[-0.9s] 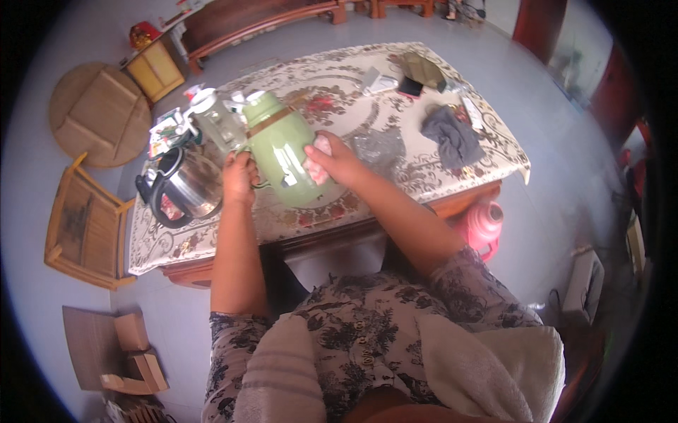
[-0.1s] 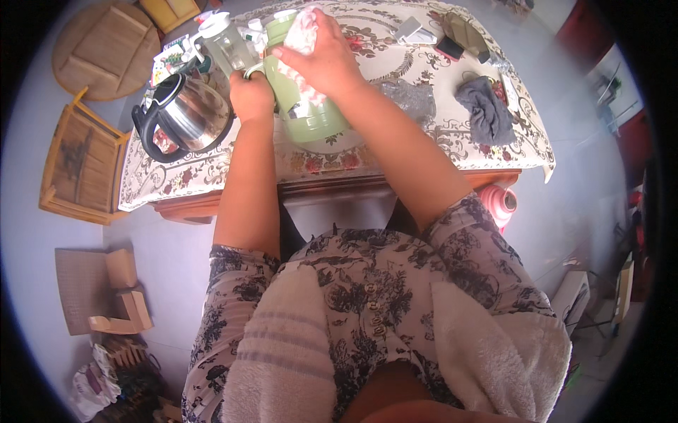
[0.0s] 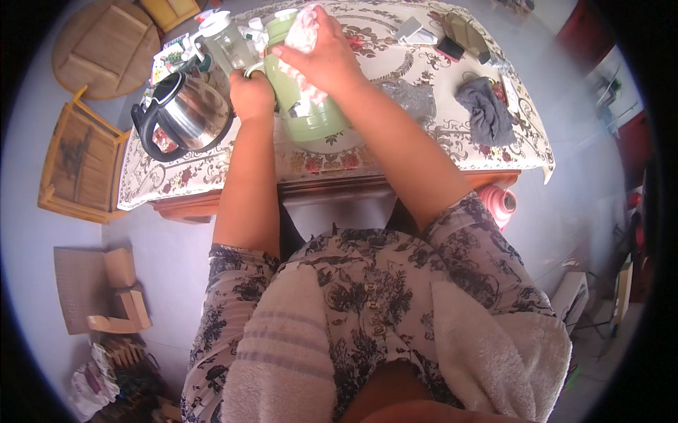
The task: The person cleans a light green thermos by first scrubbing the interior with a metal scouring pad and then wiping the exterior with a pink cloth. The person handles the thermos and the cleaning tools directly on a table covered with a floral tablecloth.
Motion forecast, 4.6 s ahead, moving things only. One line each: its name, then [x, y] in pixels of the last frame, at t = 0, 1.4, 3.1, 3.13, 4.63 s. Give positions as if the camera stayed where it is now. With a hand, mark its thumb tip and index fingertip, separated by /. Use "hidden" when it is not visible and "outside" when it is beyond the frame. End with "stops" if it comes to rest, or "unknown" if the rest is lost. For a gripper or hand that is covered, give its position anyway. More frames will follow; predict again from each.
light green thermos: [303, 87] [323, 77] [299, 88] [295, 88] [282, 90]
pink cloth: [303, 38] [375, 60] [360, 85] [351, 90] [313, 122]
left hand: [253, 71]/[245, 70] [283, 72]/[285, 63] [251, 84]/[251, 79] [250, 85]/[251, 80] [239, 94]/[232, 93]
right hand: [285, 50]/[324, 11] [367, 57]/[366, 66] [368, 69]/[345, 62] [349, 78]/[338, 65] [296, 139]/[326, 87]

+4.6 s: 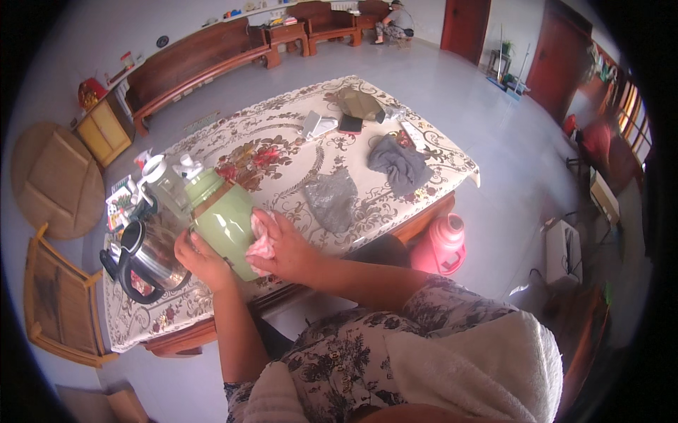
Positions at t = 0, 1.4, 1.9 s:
pink cloth: [261, 243] [211, 165] [253, 253]
left hand: [194, 235]/[187, 235] [197, 207]/[201, 204] [193, 206]/[210, 198]
right hand: [253, 261]/[260, 211] [191, 183]/[210, 163] [248, 279]/[230, 239]

